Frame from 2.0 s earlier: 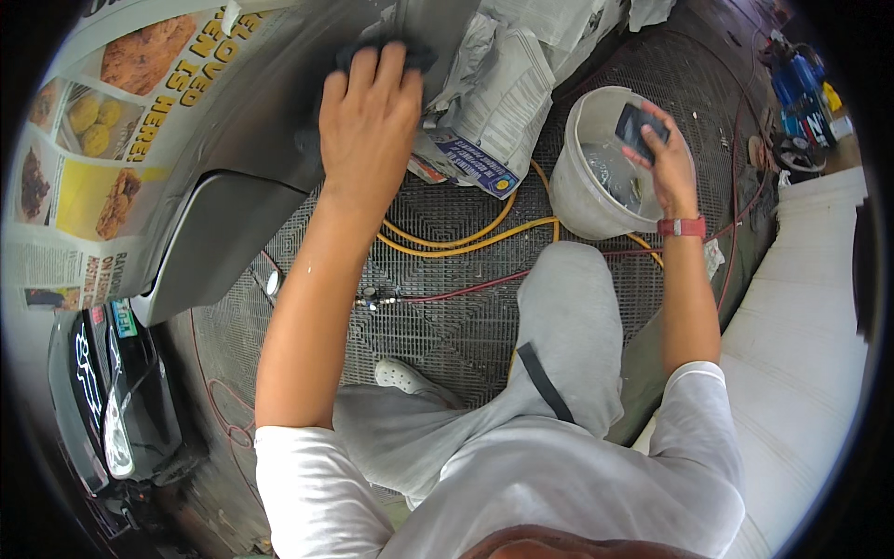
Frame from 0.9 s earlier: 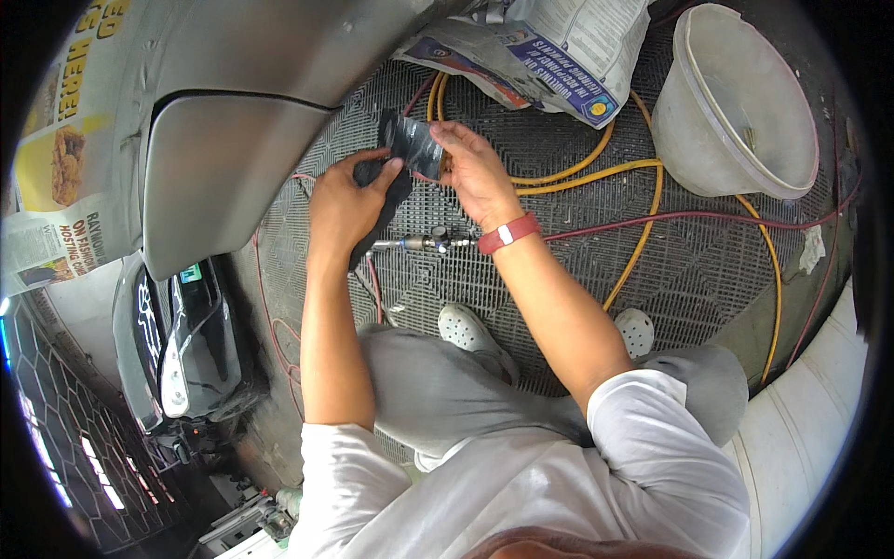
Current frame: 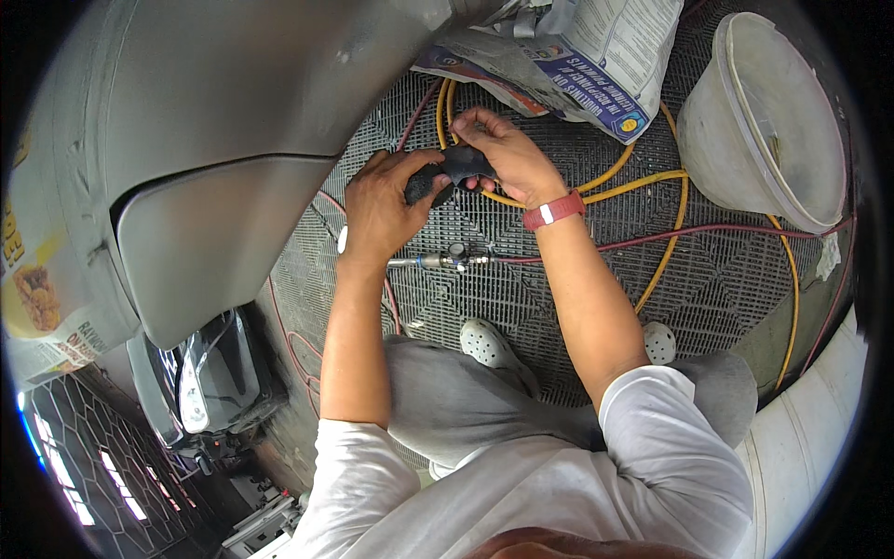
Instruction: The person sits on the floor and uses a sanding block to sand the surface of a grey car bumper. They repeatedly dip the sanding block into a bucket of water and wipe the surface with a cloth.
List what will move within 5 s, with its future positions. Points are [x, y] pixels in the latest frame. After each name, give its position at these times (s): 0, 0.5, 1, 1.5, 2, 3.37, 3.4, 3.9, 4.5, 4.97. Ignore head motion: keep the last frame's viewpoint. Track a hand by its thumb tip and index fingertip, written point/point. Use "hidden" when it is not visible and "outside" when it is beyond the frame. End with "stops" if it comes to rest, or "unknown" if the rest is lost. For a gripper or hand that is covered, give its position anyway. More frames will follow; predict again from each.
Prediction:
dark grey cloth: [426, 186] [421, 209] [419, 234] [425, 232] [437, 235] [417, 261] [416, 259] [428, 242] [428, 243] [422, 260]
sandpaper-wrapped sanding block: [468, 164] [465, 124] [397, 24] [406, 34] [408, 37] [424, 37] [419, 41] [428, 10] outside [400, 42]
left hand: [442, 179]/[437, 154] [432, 175]/[423, 170] [436, 208]/[424, 194] [444, 208]/[431, 191] [456, 214]/[444, 196] [442, 223]/[433, 192] [442, 222]/[432, 191] [446, 217]/[432, 193] [443, 222]/[432, 201] [451, 221]/[435, 187]
right hand: [460, 119]/[452, 136] [448, 129]/[457, 108] [419, 41]/outside [428, 47]/outside [438, 59]/[426, 6] [344, 139]/[411, 27] [343, 142]/[409, 29] [351, 132]/[413, 14] [329, 139]/[402, 4] [315, 155]/[377, 20]

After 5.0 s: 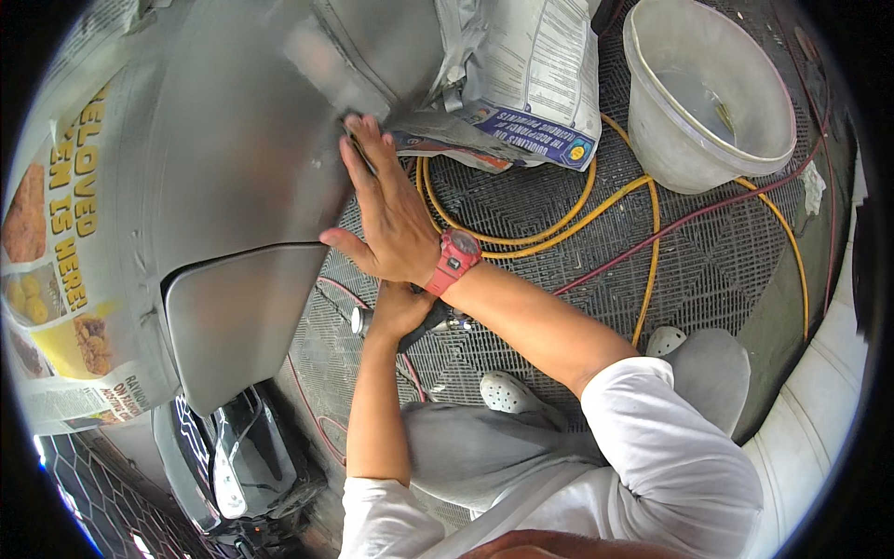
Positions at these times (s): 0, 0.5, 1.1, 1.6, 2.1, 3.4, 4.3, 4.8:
dark grey cloth: [426, 321] [441, 296] [444, 296] [447, 297] [456, 293] [464, 300] [432, 292] [408, 278]
sandpaper-wrapped sanding block: [358, 143] [309, 44] [290, 28] [358, 110] [308, 40] hidden [352, 96] [429, 220]
left hand: [444, 282]/[426, 254] [451, 282]/[436, 262] [455, 280]/[440, 263] [459, 276]/[443, 258] [463, 275]/[451, 253] [471, 278]/[459, 253] [446, 265]/[429, 248] [406, 240]/[398, 228]
right hand: [312, 241]/[337, 129] [264, 216]/[289, 63] [242, 165]/[268, 20] [308, 213]/[334, 81] [271, 206]/[291, 46] [211, 171]/outside [318, 193]/[349, 78] [424, 216]/[421, 191]

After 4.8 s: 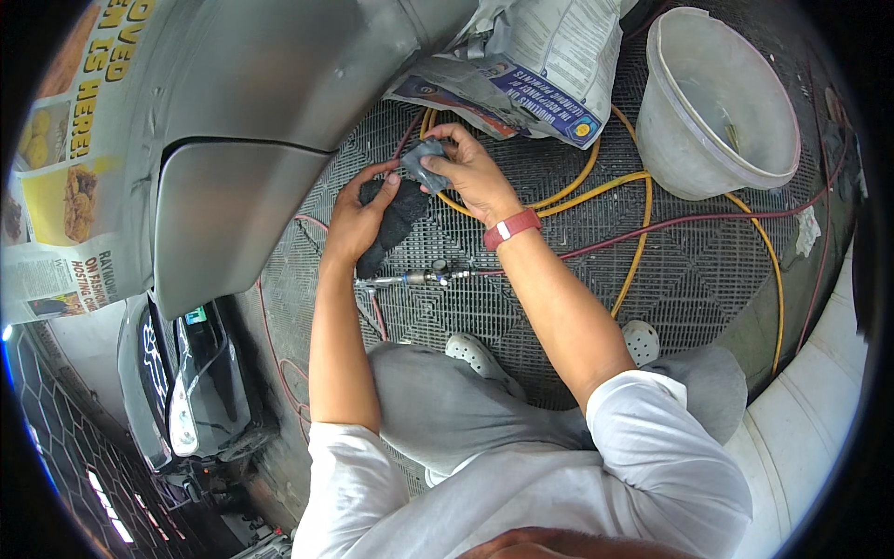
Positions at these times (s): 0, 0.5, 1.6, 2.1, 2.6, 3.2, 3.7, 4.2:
dark grey cloth: [395, 217] [397, 213] [384, 192] [396, 209] [413, 222] [433, 223] [393, 263] [490, 284]
sandpaper-wrapped sanding block: [426, 164] [415, 170] [439, 156] [430, 166] [437, 100] [400, 24] [384, 24] outside
left hand: [400, 178]/[394, 167] [397, 178]/[390, 168] [408, 183]/[388, 164] [409, 176]/[397, 174] [424, 192]/[416, 182] [442, 208]/[434, 194] [404, 245]/[387, 229] [507, 275]/[496, 255]
right hand: [423, 158]/[424, 136] [428, 148]/[405, 150] [440, 138]/[444, 120] [414, 157]/[419, 122] [419, 98]/[430, 86] [394, 18]/outside [381, 39]/outside outside

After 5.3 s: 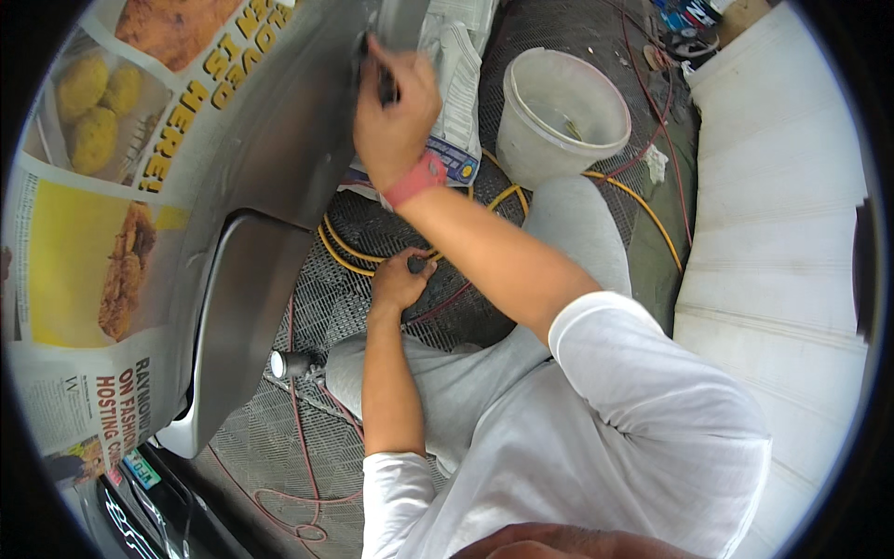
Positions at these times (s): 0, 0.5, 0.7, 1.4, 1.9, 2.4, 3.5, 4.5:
dark grey cloth: [418, 264] [416, 274] [421, 275] [423, 277] [418, 286] [413, 295] [412, 304] hidden
sandpaper-wrapped sanding block: [380, 77] [376, 99] [367, 116] [427, 129] [341, 104] [345, 76] [327, 98] [332, 131]
left hand: [434, 268]/[421, 258] [434, 273]/[418, 263] [437, 271]/[418, 262] [440, 276]/[420, 267] [431, 287]/[410, 275] [430, 292]/[406, 284] [427, 295]/[405, 283] [429, 304]/[409, 281]
right hand: [371, 71]/[371, 51] [366, 82]/[363, 60] [356, 101]/[351, 68] [427, 116]/[421, 99] [326, 123]/[341, 68] [317, 106]/[354, 44] [302, 141]/[341, 62] [311, 172]/[346, 101]

